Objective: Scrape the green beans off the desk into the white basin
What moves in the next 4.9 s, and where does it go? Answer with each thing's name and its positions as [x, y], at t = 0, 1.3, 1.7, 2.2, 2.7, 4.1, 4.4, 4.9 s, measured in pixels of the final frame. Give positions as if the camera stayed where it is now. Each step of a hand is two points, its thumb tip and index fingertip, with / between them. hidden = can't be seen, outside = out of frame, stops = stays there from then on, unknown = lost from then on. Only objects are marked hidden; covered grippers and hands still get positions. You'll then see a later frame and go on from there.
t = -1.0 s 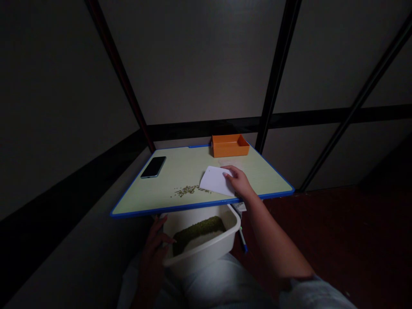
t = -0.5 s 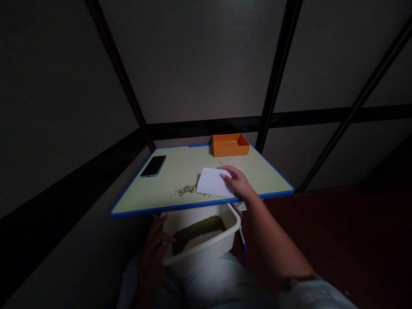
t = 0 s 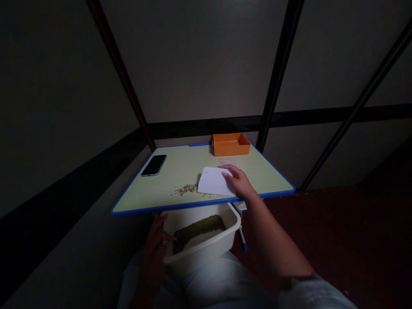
right hand: [223, 174]/[219, 169] [217, 179]/[213, 174] [217, 180]/[212, 175] [222, 175]/[218, 169] stops

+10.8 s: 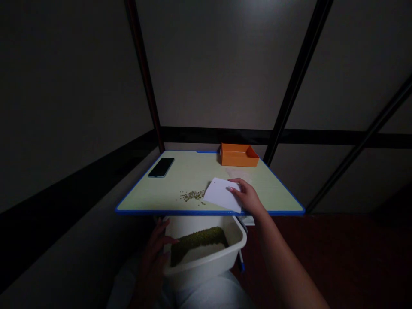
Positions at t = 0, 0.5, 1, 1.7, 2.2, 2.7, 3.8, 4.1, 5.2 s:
left hand: [168, 247]/[175, 242] [167, 249]/[174, 243] [167, 249]/[173, 242] [165, 249]/[168, 228] [166, 249]/[172, 232] [167, 249]/[173, 235] [167, 249]/[173, 236] [167, 250]/[173, 236] [162, 248]/[161, 224]
right hand: [229, 187]/[228, 183] [228, 189]/[227, 184] [230, 188]/[230, 182] [231, 187]/[231, 184] [227, 189]/[227, 186] [228, 190]/[228, 187] [227, 190]/[228, 188] [228, 191]/[228, 188] [230, 176]/[226, 176]

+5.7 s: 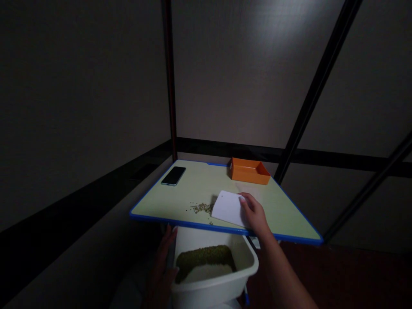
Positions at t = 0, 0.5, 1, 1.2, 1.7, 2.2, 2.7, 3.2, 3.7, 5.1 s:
left hand: [174, 262]/[174, 233] [173, 261]/[174, 234] [176, 260]/[185, 247] [178, 260]/[185, 260] [178, 261]/[185, 263] [176, 262]/[183, 265] [176, 263]/[183, 265] [175, 262]/[183, 266] [177, 264]/[183, 267] [176, 265]/[182, 270]
right hand: [241, 198]/[237, 197] [241, 198]/[238, 197] [239, 199]/[236, 196] [239, 198]/[235, 195] [238, 199]/[235, 196] [238, 200]/[235, 197] [237, 200]/[234, 197] [233, 201]/[230, 197] [235, 196]/[232, 195] [233, 202]/[230, 198]

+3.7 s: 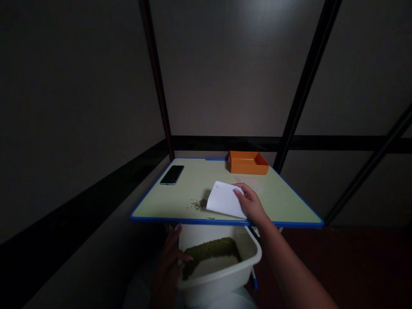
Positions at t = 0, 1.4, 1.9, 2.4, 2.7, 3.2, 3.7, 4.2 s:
white plastic scraper: [226, 199] [225, 205] [225, 205] [224, 205] [225, 207] [224, 208] [246, 194] [249, 201]
right hand: [234, 190]/[232, 189] [232, 195]/[229, 192] [232, 196]/[228, 192] [230, 196]/[227, 192] [231, 197]/[227, 193] [230, 198]/[227, 195] [255, 187]/[255, 186] [258, 191]/[256, 190]

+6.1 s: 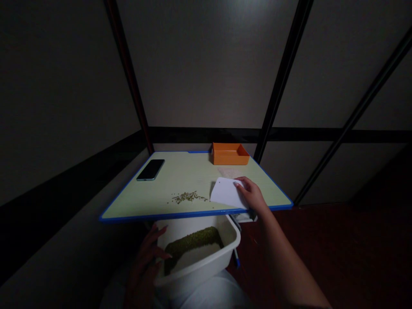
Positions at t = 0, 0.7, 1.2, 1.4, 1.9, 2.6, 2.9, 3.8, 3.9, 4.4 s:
white plastic scraper: [229, 192] [222, 197] [219, 196] [232, 189] [226, 196] [228, 195] [227, 193] [226, 194] stops
right hand: [236, 183]/[234, 182] [229, 187]/[226, 187] [230, 186]/[228, 186] [241, 182]/[239, 181] [235, 186]/[233, 186] stops

